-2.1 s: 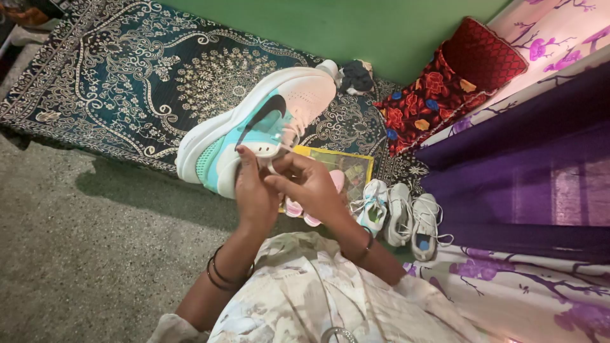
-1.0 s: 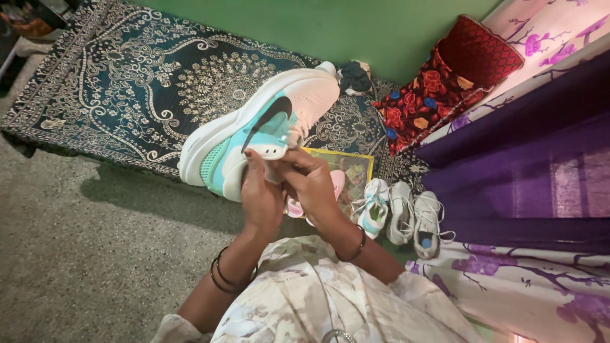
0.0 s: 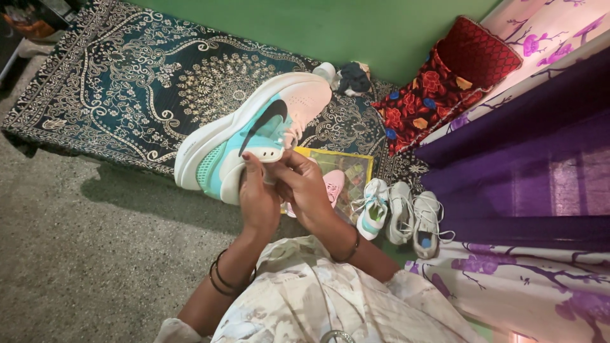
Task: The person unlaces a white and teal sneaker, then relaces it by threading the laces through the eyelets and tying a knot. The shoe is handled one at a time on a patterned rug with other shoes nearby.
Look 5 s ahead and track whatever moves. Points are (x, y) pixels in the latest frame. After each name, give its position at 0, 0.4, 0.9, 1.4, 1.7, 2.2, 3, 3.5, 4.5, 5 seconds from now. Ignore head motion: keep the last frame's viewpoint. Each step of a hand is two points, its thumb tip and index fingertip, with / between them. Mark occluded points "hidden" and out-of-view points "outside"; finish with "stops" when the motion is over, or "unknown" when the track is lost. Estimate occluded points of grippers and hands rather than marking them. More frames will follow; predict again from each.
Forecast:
white and teal sneaker: (252, 134) (250, 135) (243, 134) (244, 137) (242, 139) (248, 136) (274, 128) (243, 117) (248, 117) (235, 124)
left hand: (245, 158)/(273, 152) (244, 158)/(273, 157) (242, 153)/(269, 151) (254, 155)/(285, 158) (261, 160)/(280, 152) (260, 154)/(277, 153) (273, 146)/(292, 152) (233, 133)/(254, 131) (245, 143)/(263, 136) (263, 158)/(277, 161)
right hand: (273, 164)/(271, 164) (275, 165)/(275, 163) (296, 161)/(298, 156) (292, 167)/(280, 150) (289, 162)/(283, 145) (291, 158)/(285, 147) (286, 156)/(285, 153) (369, 183)/(370, 182) (281, 166)/(279, 159) (281, 153)/(276, 152)

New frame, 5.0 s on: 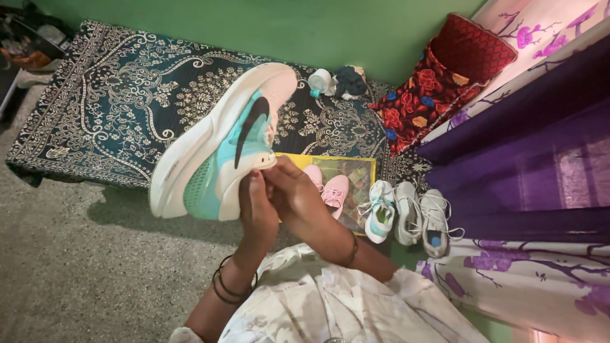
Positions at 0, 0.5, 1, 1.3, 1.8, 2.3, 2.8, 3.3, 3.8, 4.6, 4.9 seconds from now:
white and teal sneaker: (224, 145) (216, 148) (208, 151) (197, 158) (181, 166) (236, 153) (207, 157) (223, 148) (236, 141) (237, 149) (218, 148)
left hand: (254, 175)/(269, 176) (230, 181)/(257, 172) (232, 182)/(256, 176) (225, 181)/(248, 180) (220, 188)/(226, 187) (224, 162)/(244, 155) (186, 170)/(193, 162) (193, 177)/(203, 157) (226, 178)/(219, 154) (248, 181)/(234, 158) (241, 185)/(227, 164)
right hand: (271, 169)/(266, 168) (262, 172)/(255, 175) (252, 173)/(244, 171) (261, 179)/(254, 178) (251, 157)/(253, 152) (328, 140)/(322, 140) (360, 217)/(359, 213) (344, 237)/(329, 230) (304, 199)/(302, 203) (408, 151)/(402, 144) (407, 129)/(397, 126)

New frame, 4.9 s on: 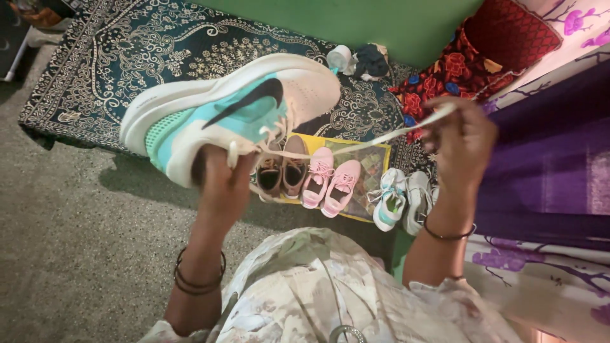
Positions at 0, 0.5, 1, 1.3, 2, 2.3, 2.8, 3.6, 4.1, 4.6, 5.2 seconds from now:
white and teal sneaker: (231, 114) (277, 107) (265, 108) (279, 104) (270, 116) (274, 124) (301, 135) (303, 124) (297, 115) (283, 101) (271, 98)
left hand: (253, 156)/(239, 133) (252, 145)/(248, 117) (255, 142)/(255, 123) (258, 132)/(269, 115) (262, 139)/(268, 130) (267, 136)/(259, 137) (275, 138)/(280, 140) (281, 149)/(296, 129) (277, 164)/(289, 118) (276, 149)/(272, 103) (272, 122)/(278, 107)
right hand: (438, 109)/(428, 106) (290, 156)/(284, 146) (268, 159)/(262, 151) (268, 152)/(261, 143) (285, 170)/(275, 161) (284, 161)/(277, 149) (292, 168)/(285, 159) (297, 169)/(290, 157) (292, 162)/(287, 151) (282, 170)/(281, 147) (285, 153)/(285, 137)

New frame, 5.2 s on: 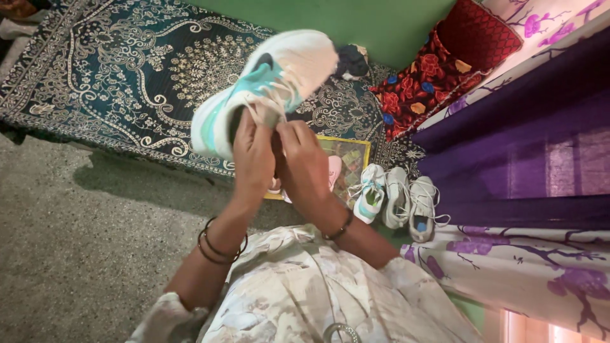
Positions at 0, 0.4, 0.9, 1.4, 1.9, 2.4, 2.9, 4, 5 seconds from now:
white and teal sneaker: (264, 91) (260, 80) (259, 43) (284, 44) (286, 42) (287, 28) (233, 33) (213, 46) (237, 9)
left hand: (264, 116)/(270, 102) (267, 112)/(274, 104) (245, 85)/(240, 65) (276, 106)/(266, 77) (275, 111)/(265, 83) (276, 96)/(279, 67) (281, 108)/(274, 62) (299, 128)/(293, 78) (273, 110)/(275, 96)
right hand: (277, 148)/(278, 132) (279, 139)/(276, 123) outside (297, 130)/(290, 125) (299, 120)/(290, 117) (305, 109)/(299, 95) (307, 104)/(302, 98) (315, 113)/(310, 107) (301, 120)/(294, 112)

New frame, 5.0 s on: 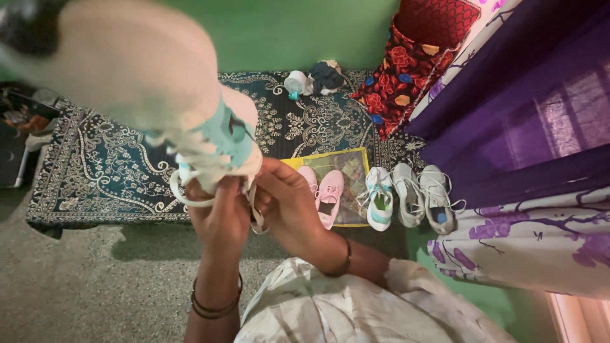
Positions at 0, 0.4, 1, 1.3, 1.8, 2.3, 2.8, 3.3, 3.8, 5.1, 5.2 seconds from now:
white and teal sneaker: (172, 100) (139, 154) (146, 164) (149, 170) (146, 160) (136, 164) (133, 167) (164, 118) (251, 136) (306, 180) (312, 187)
left hand: (233, 171)/(232, 158) (193, 199)/(210, 165) (211, 202)/(229, 180) (204, 208)/(218, 174) (195, 204)/(208, 190) (193, 197)/(206, 161) (214, 193)/(198, 163) (182, 175)/(183, 160) (201, 195)/(223, 170) (270, 206)/(290, 194) (283, 208)/(299, 199)
right hand: (262, 172)/(253, 167) (245, 186)/(238, 186) (245, 191)/(237, 186) (247, 201)/(239, 195) (239, 198)/(231, 190) (247, 189)/(239, 175) (249, 172)/(249, 169) (550, 85)/(540, 86) (275, 207)/(279, 191) (304, 234)/(309, 213) (316, 232)/(321, 215)

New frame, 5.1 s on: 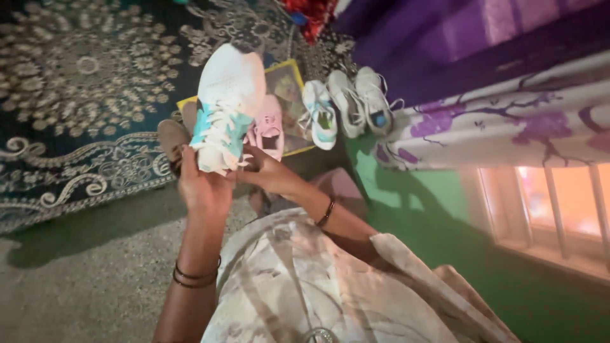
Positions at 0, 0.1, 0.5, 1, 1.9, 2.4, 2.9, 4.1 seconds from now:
white and teal sneaker: (227, 110) (240, 117) (307, 135) (301, 148) (301, 139) stops
left hand: (184, 148)/(209, 130) (205, 148)/(224, 134) (287, 162)/(298, 162) (297, 178)/(298, 178) (308, 170)/(311, 161) (297, 155)/(304, 155) (297, 154)/(303, 156) (268, 167)/(265, 158)
right hand: (236, 175)/(239, 149) (251, 170)/(255, 149) (309, 170)/(314, 166) (298, 165)/(304, 168) (310, 158)/(309, 159) (307, 162)/(300, 151) (306, 172)/(307, 167) (322, 174)/(324, 163)

